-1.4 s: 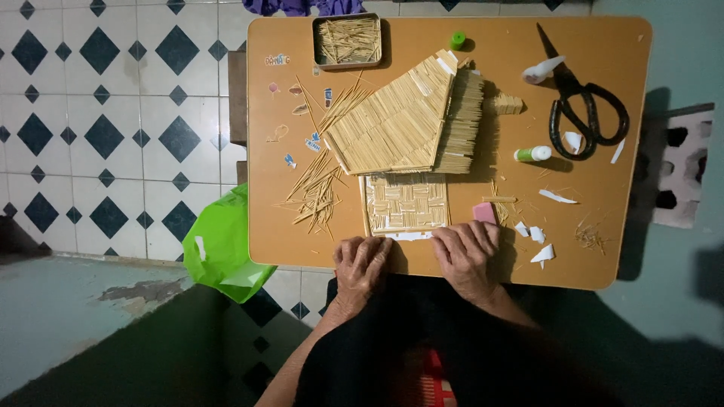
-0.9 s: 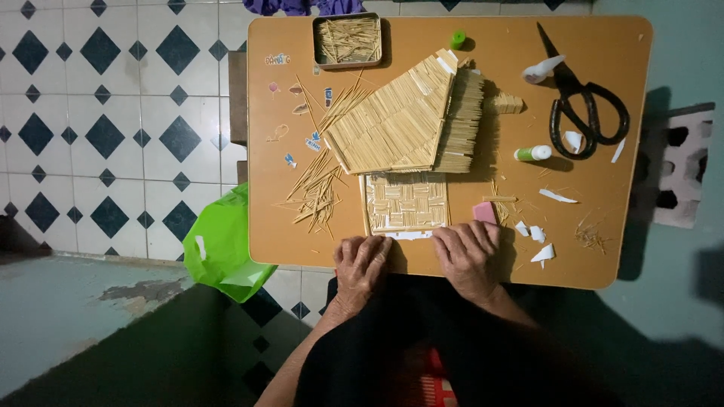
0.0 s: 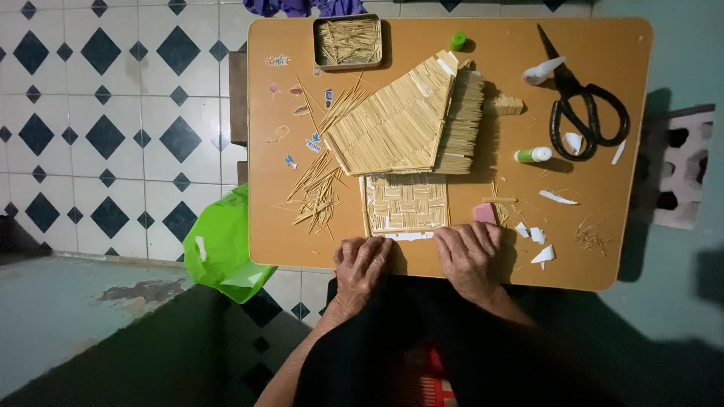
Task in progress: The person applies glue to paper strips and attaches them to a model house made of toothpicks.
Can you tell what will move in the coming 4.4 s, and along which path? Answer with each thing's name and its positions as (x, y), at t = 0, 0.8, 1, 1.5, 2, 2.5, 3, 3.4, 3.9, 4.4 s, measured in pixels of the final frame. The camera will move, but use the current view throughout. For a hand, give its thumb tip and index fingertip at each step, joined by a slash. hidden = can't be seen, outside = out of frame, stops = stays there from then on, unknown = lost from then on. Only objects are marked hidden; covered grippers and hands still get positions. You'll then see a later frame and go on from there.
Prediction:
left hand: (384, 259)/(393, 241) (384, 260)/(390, 239) (387, 255)/(393, 236) (386, 254)/(392, 235) (384, 254)/(389, 243) (383, 251)/(388, 245) (383, 252)/(389, 242) (384, 250)/(391, 237) (401, 254)/(406, 242) (402, 255)/(403, 248)
right hand: (433, 231)/(438, 229) (435, 231)/(436, 229) (431, 230)/(433, 227) (431, 227)/(433, 224) (430, 227)/(433, 225) (433, 225)/(435, 228) (429, 231)/(424, 234) (428, 228)/(422, 233) stops

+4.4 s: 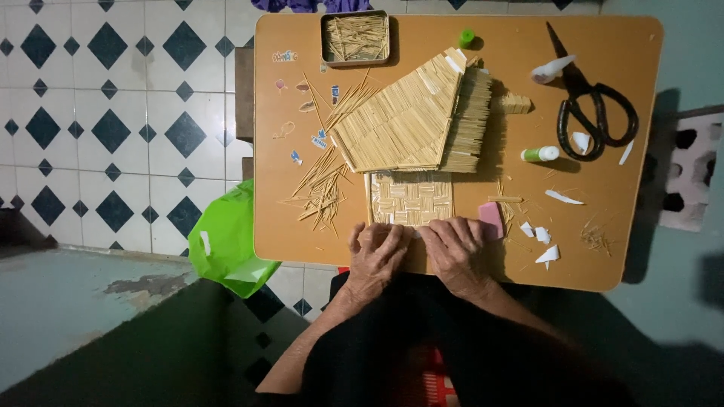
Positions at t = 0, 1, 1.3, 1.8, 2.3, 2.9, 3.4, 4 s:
left hand: (406, 249)/(406, 243) (391, 251)/(395, 235) (391, 250)/(399, 233) (390, 248)/(399, 233) (391, 254)/(399, 238) (398, 255)/(400, 240) (392, 250)/(398, 234) (392, 252)/(398, 239)
right hand: (427, 230)/(421, 229) (441, 221)/(435, 221) (437, 226)/(433, 230) (435, 226)/(430, 232) (441, 223)/(434, 223) (439, 233)/(431, 231) (439, 226)/(431, 228) (434, 226)/(430, 229)

